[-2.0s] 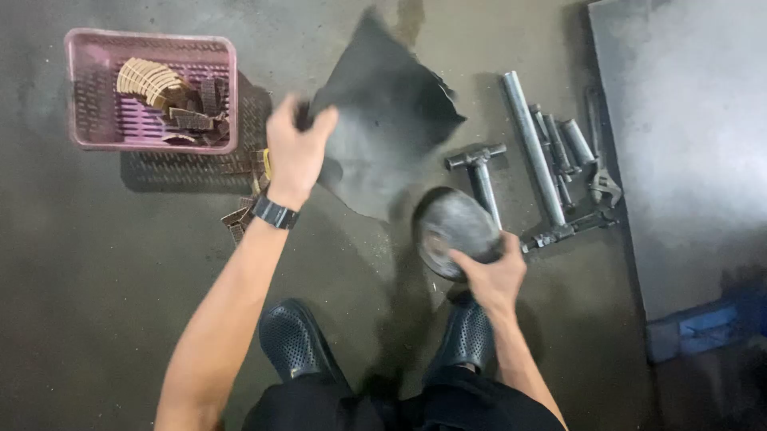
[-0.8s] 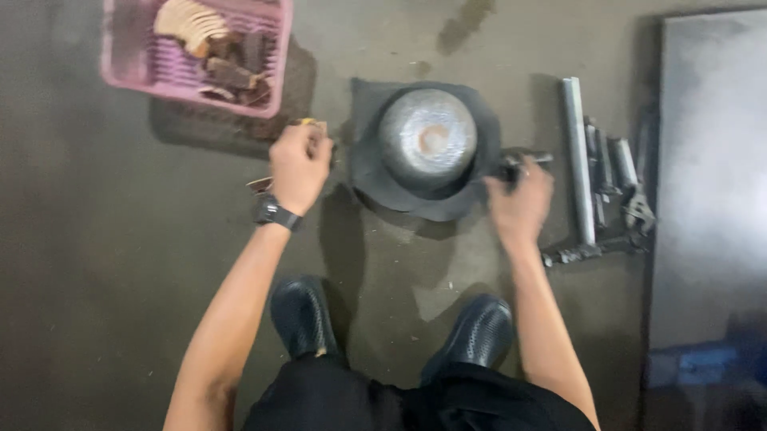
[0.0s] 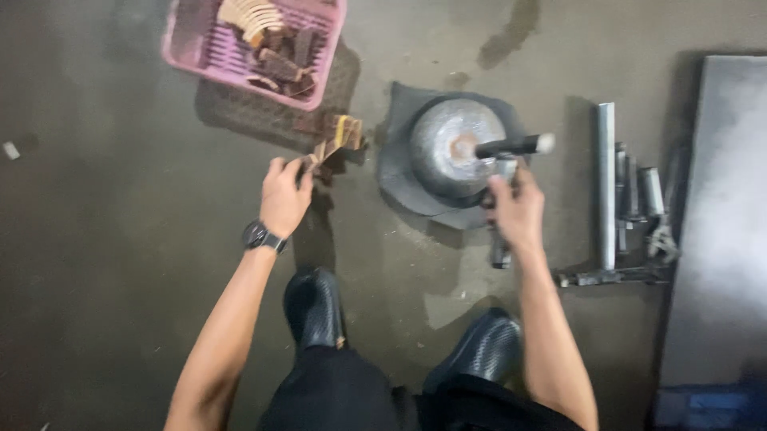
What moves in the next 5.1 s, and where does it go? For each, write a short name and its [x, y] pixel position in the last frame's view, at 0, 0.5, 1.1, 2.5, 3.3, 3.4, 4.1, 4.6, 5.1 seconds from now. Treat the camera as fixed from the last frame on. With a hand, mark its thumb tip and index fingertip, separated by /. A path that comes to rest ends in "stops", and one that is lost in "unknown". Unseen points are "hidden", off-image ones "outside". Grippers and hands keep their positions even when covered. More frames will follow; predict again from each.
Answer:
metal hammer: [506, 174] [496, 172] [479, 163] [485, 149] [480, 150] [493, 148] [505, 153] [493, 165] [489, 154]
brown ribbed strip: [309, 165] [445, 149] [453, 148] [447, 147] [447, 149] [448, 149] [468, 143] [442, 152] [450, 150]
left hand: [309, 177]/[303, 164] [440, 160]/[440, 137] [445, 158]/[443, 145] [441, 161]/[436, 145] [442, 161]/[438, 143] [445, 158]/[440, 143] [462, 149]/[468, 132] [439, 151]/[431, 130] [443, 158]/[439, 140]
right hand: [493, 178]/[497, 166] [489, 180]/[502, 158] [474, 172]/[485, 150] [483, 168]/[491, 145] [471, 165]/[486, 137] [479, 166]/[492, 142] [501, 166]/[517, 145] [489, 175]/[505, 156] [481, 170]/[495, 143]

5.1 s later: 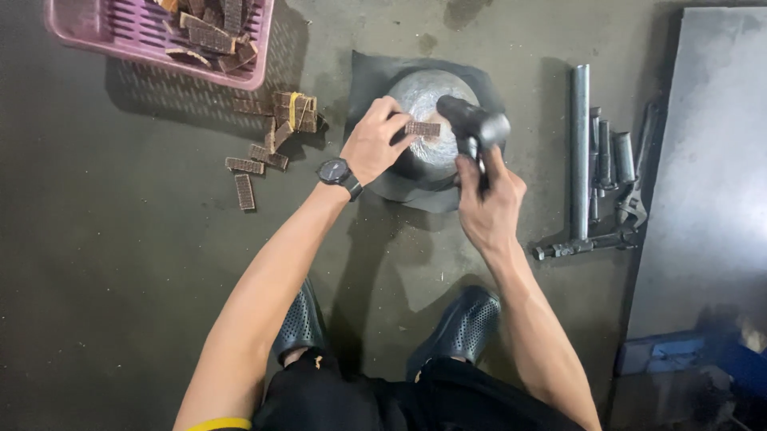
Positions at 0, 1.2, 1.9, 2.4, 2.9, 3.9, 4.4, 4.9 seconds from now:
metal hammer: [473, 150] [465, 144] [442, 146] [464, 162] [456, 164] [471, 154] [454, 144] [469, 138]
brown ribbed strip: [422, 128] [418, 130] [416, 124] [342, 71] [206, 29] stops
brown ribbed strip: [244, 165] [244, 165] [244, 165] [232, 165] [220, 164] [427, 129] stops
left hand: [414, 140]/[410, 119] [413, 143]/[407, 127] [412, 140]/[407, 122] [331, 87]/[316, 78] [230, 159]/[218, 141] [418, 147]/[416, 123] [422, 141]/[416, 128] [417, 140]/[414, 122]
right hand: [459, 159]/[475, 126] [456, 154]/[464, 125] [448, 161]/[456, 142] [454, 169]/[469, 146] [448, 168]/[457, 150] [468, 161]/[486, 136] [449, 156]/[467, 123] [463, 155]/[478, 121]

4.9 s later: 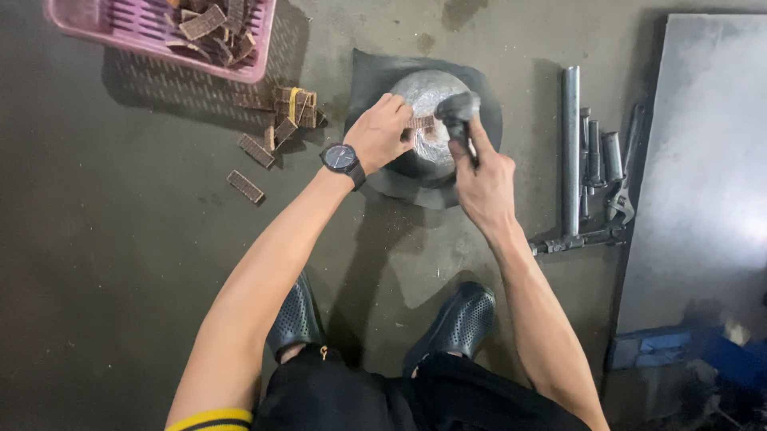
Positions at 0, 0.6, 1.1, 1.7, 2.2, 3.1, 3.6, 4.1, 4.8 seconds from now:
metal hammer: [460, 134] [471, 142] [466, 147] [446, 145] [459, 159] [453, 159] [470, 155] [449, 149] [488, 141]
brown ribbed strip: [418, 122] [430, 120] [419, 124] [418, 124] [369, 93] [215, 24] stops
brown ribbed strip: [255, 151] [255, 151] [255, 151] [255, 151] [255, 147] [253, 140] [428, 129] stops
left hand: [409, 137]/[406, 118] [418, 132]/[432, 121] [409, 136]/[410, 119] [407, 136]/[406, 122] [359, 99]/[355, 92] [244, 151]/[241, 142] [423, 138]/[420, 117] [418, 140]/[416, 123] [417, 138]/[413, 118]
right hand: [454, 150]/[469, 117] [465, 149]/[474, 127] [455, 158]/[472, 130] [451, 150]/[461, 125] [449, 168]/[466, 148] [446, 166]/[460, 148] [468, 162]/[483, 136] [459, 154]/[472, 127] [474, 148]/[478, 135]

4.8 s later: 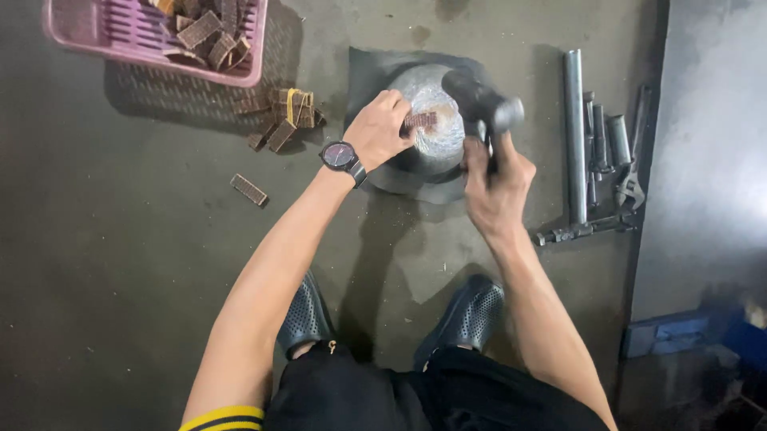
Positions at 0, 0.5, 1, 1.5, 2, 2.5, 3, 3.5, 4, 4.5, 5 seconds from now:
metal hammer: [482, 132] [480, 140] [467, 129] [466, 141] [482, 134] [446, 136] [441, 135] [442, 155] [445, 153] [455, 150] [462, 141]
brown ribbed strip: [419, 120] [417, 122] [424, 125] [416, 118] [419, 120] [415, 121] [410, 126] [342, 106] [193, 19] stops
brown ribbed strip: [262, 133] [262, 133] [262, 133] [262, 133] [262, 133] [262, 133] [262, 133] [262, 133] [262, 133] [238, 112] [421, 118]
left hand: [411, 133]/[407, 113] [410, 132]/[403, 115] [411, 125]/[430, 113] [408, 130]/[404, 114] [412, 131]/[406, 119] [407, 133]/[402, 120] [401, 137]/[400, 119] [331, 105]/[322, 102] [223, 115]/[212, 99] [240, 122]/[235, 117] [411, 115]/[408, 107]
right hand: [467, 140]/[471, 126] [466, 142]/[484, 108] [464, 139]/[479, 113] [452, 153]/[468, 119] [462, 140]/[466, 120] [456, 146]/[463, 144] [441, 145]/[454, 115] [434, 164]/[453, 137] [437, 158]/[449, 135] [446, 155]/[461, 137] [458, 151]/[474, 122]

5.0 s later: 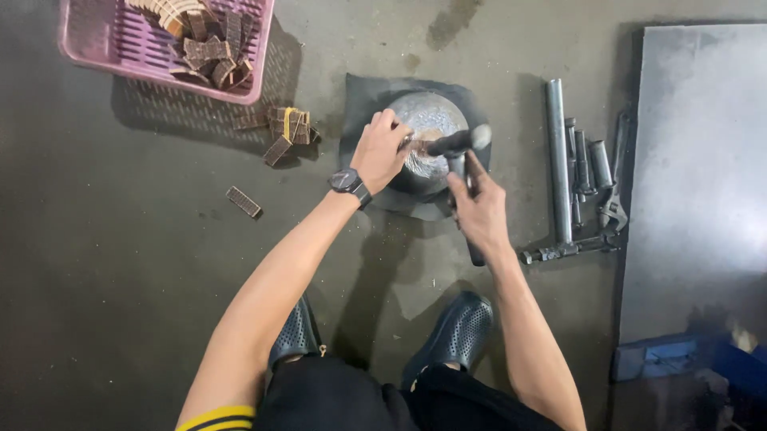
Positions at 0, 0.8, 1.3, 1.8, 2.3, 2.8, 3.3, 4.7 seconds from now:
metal hammer: [457, 168] [463, 162] [449, 164] [448, 158] [462, 158] [443, 161] [443, 158] [461, 167]
brown ribbed strip: [418, 146] [421, 144] [419, 146] [418, 149] [422, 144] [416, 142] [416, 143] [220, 60]
brown ribbed strip: [277, 151] [277, 151] [277, 151] [277, 151] [277, 151] [277, 151] [277, 151] [408, 151]
left hand: [410, 143]/[407, 135] [412, 155]/[410, 140] [411, 159]/[407, 142] [404, 158]/[406, 142] [408, 149]/[415, 134] [408, 149]/[405, 137] [408, 156]/[403, 139] [405, 156]/[399, 147]
right hand: [453, 177]/[468, 151] [453, 169]/[464, 146] [453, 172]/[459, 158] [444, 170]/[457, 142] [460, 166]/[476, 143] [440, 165]/[451, 148] [436, 172]/[451, 142] [456, 173]/[466, 152]

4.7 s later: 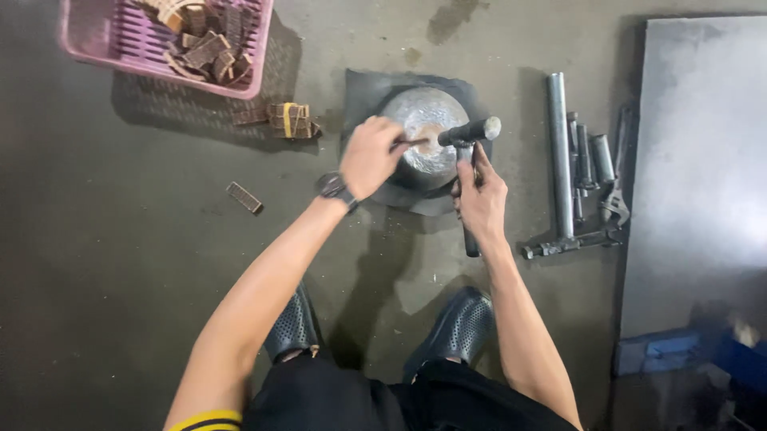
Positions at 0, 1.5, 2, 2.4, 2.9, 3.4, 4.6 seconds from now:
metal hammer: [465, 158] [489, 149] [473, 144] [466, 149] [462, 145] [481, 139] [470, 155]
brown ribbed strip: [411, 142] [426, 137] [424, 153] [426, 134] stops
left hand: [407, 148]/[402, 138] [415, 147]/[414, 132] [412, 144]/[435, 130] [416, 148]/[412, 132] [415, 146]/[409, 132] [413, 144]/[408, 133] [420, 147]/[421, 112]
right hand: [460, 165]/[470, 143] [470, 157]/[475, 139] [467, 149]/[483, 124] [460, 159]/[478, 131] [453, 158]/[466, 128] [461, 152]/[469, 130] [464, 161]/[481, 140]

